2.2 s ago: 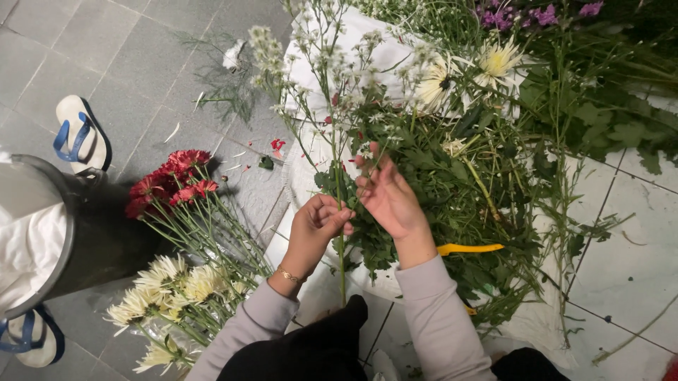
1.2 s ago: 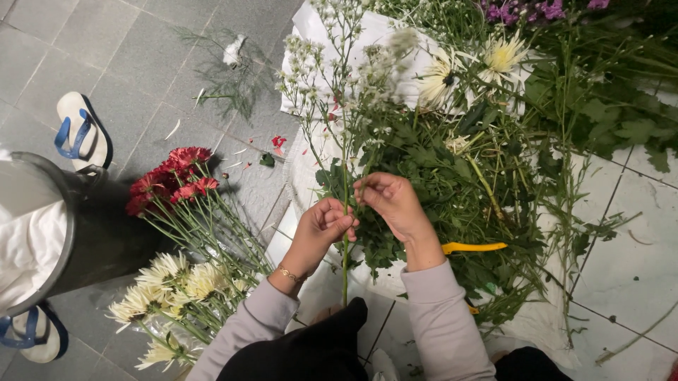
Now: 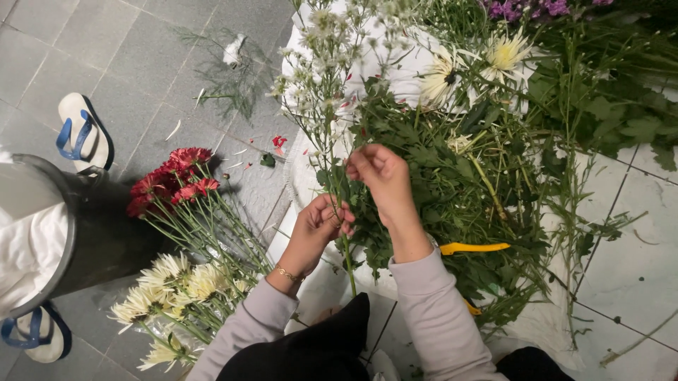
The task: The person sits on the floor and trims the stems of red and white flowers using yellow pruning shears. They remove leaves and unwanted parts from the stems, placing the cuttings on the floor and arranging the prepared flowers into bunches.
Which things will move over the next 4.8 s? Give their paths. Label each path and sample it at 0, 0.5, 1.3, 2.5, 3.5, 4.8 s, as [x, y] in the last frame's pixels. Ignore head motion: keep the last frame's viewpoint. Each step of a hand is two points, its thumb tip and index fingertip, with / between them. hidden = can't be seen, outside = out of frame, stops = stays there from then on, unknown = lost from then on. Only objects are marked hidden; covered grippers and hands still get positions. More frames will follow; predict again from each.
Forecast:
white aster stem: [331, 138] [335, 133] [387, 133] [359, 139] stops
left hand: [344, 209]/[347, 206] [343, 212]/[347, 210] [371, 236]/[367, 234] [368, 227]/[359, 222] [370, 227]/[360, 224] [367, 225]/[353, 221]
right hand: [355, 155]/[355, 154] [399, 138]/[398, 138] [374, 85]/[407, 75] [471, 125]/[503, 102] [398, 146]/[395, 145] [362, 146]/[366, 147]

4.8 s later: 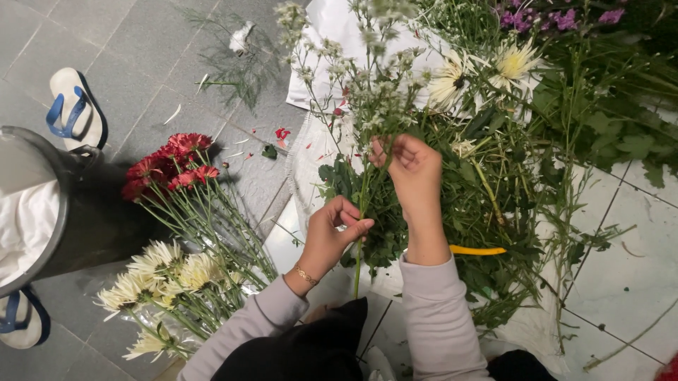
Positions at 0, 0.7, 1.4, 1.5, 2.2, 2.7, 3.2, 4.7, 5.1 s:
white aster stem: [367, 138] [372, 139] [371, 135] [369, 136] [370, 138] [376, 133] [399, 136] [375, 135] [368, 135]
left hand: [373, 222]/[358, 218] [372, 225]/[357, 221] [375, 227]/[360, 223] [375, 228]/[359, 224] [374, 226]/[359, 223] [374, 227]/[359, 223] [385, 238]/[370, 231] [376, 229]/[359, 229] [373, 225]/[357, 221]
right hand: [375, 143]/[379, 144] [372, 187]/[377, 187] [371, 129]/[369, 123] [374, 134]/[373, 124] [375, 144]/[380, 146] [458, 178]/[457, 160] [418, 127]/[403, 120] [366, 118]/[372, 117] [371, 133]/[373, 139]

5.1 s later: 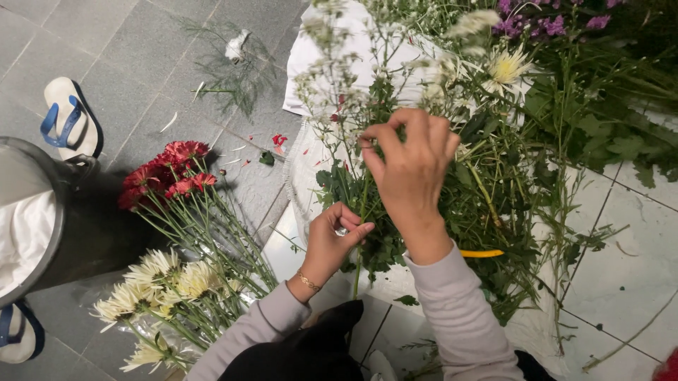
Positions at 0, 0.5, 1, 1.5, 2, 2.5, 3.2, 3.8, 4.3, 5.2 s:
white aster stem: [368, 138] [359, 123] [360, 126] [351, 125] [334, 123] [338, 103] [354, 102] [354, 102] [350, 101] [344, 101]
left hand: [373, 227]/[357, 223] [369, 216]/[351, 214] [370, 218]/[356, 216] [367, 214]/[353, 214] [353, 196]/[341, 196] [341, 174]/[339, 172] [358, 189]/[348, 190] [358, 188]/[348, 189] [355, 186]/[346, 186] [358, 185]/[350, 183]
right hand: [371, 136]/[373, 142] [409, 154]/[416, 152] [404, 133]/[400, 132] [389, 159]/[387, 156] [360, 180]/[359, 175] [348, 173]/[355, 163] [366, 58]/[382, 46] [367, 58]/[373, 60] [400, 76]/[405, 71] [343, 118]/[349, 119]

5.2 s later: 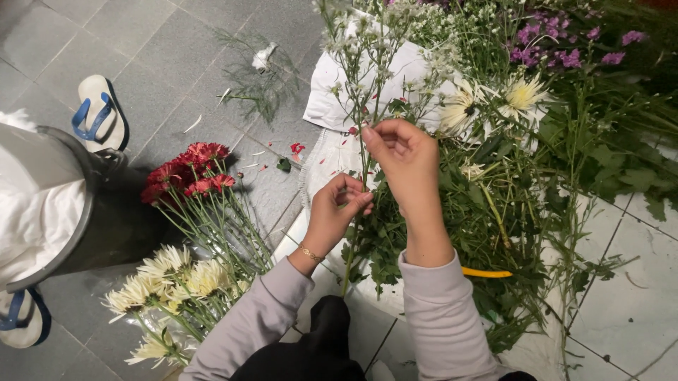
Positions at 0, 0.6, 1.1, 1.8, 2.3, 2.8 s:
white aster stem: [363, 114] [330, 93] [340, 85] outside outside outside
left hand: [370, 195]/[363, 192] [339, 150]/[334, 148] [358, 119]/[352, 118] [424, 200]/[425, 189] [386, 210]/[385, 203] [366, 223]/[364, 213]
right hand: [364, 129]/[370, 131] [399, 183]/[427, 145] [357, 208]/[356, 195] outside outside [584, 373]/[589, 379]

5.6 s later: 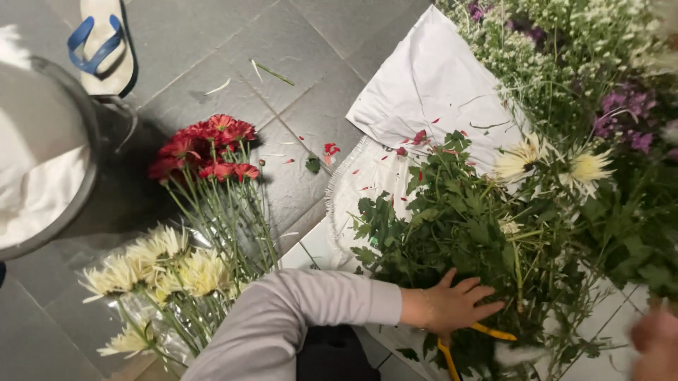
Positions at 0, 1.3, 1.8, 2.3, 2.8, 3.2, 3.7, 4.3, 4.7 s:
dense white aster stem: hidden [341, 76] [324, 95] [304, 120] [295, 126] [302, 141] stops
left hand: [446, 336]/[502, 300] [300, 168]/[301, 163] [365, 289]/[366, 285] [324, 263]/[317, 264] [328, 274]/[312, 278] [321, 276]/[315, 254] [304, 292]/[293, 278] [274, 295]/[250, 263] [302, 304]/[282, 266]
right hand: [611, 321]/[627, 303] [353, 166]/[355, 168] [341, 172]/[346, 175] [314, 193]/[319, 191] [309, 213]/[315, 190] [377, 252]/[378, 241] [570, 258]/[573, 257] [572, 239]/[573, 223] [577, 224]/[587, 216]

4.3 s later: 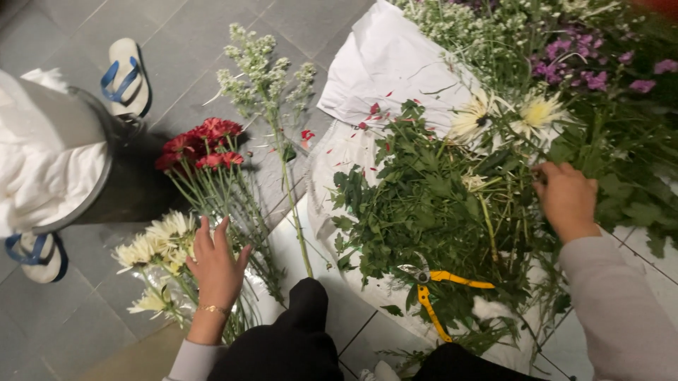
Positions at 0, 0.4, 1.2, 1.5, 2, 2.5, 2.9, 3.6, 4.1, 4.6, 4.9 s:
bunch of thin green budding stems: hidden hidden [509, 88] [509, 88] [509, 88] [509, 88] [505, 109] [491, 106] [440, 79] [355, 75] [399, 99]
pale yellow chrysanthemum head: [538, 113] [538, 113] [538, 113] [538, 113] [538, 113] [538, 113] [541, 115] [539, 156] [480, 192] [480, 192] hidden
cream chrysanthemum head with dark center: [475, 119] [475, 119] [475, 119] [475, 119] [475, 119] [475, 119] [467, 122] [472, 133] [476, 143] [476, 143] hidden
left hand: [248, 248]/[226, 221] [280, 262]/[260, 229] [279, 267]/[261, 237] [280, 270]/[264, 240] [278, 274]/[262, 244] [274, 276]/[259, 247] [268, 273]/[253, 244] [423, 180]/[421, 141] [466, 122]/[460, 119] [381, 133]/[386, 129] [415, 160]/[414, 153]
right hand: [537, 186]/[537, 171] [543, 172]/[551, 162] [516, 246]/[513, 243] [484, 172]/[487, 154] [442, 208]/[439, 178] [505, 164]/[528, 162] [523, 175]/[530, 167] [523, 219]/[528, 198] [584, 202]/[587, 193] [563, 243]/[568, 235] [524, 255]/[537, 242]

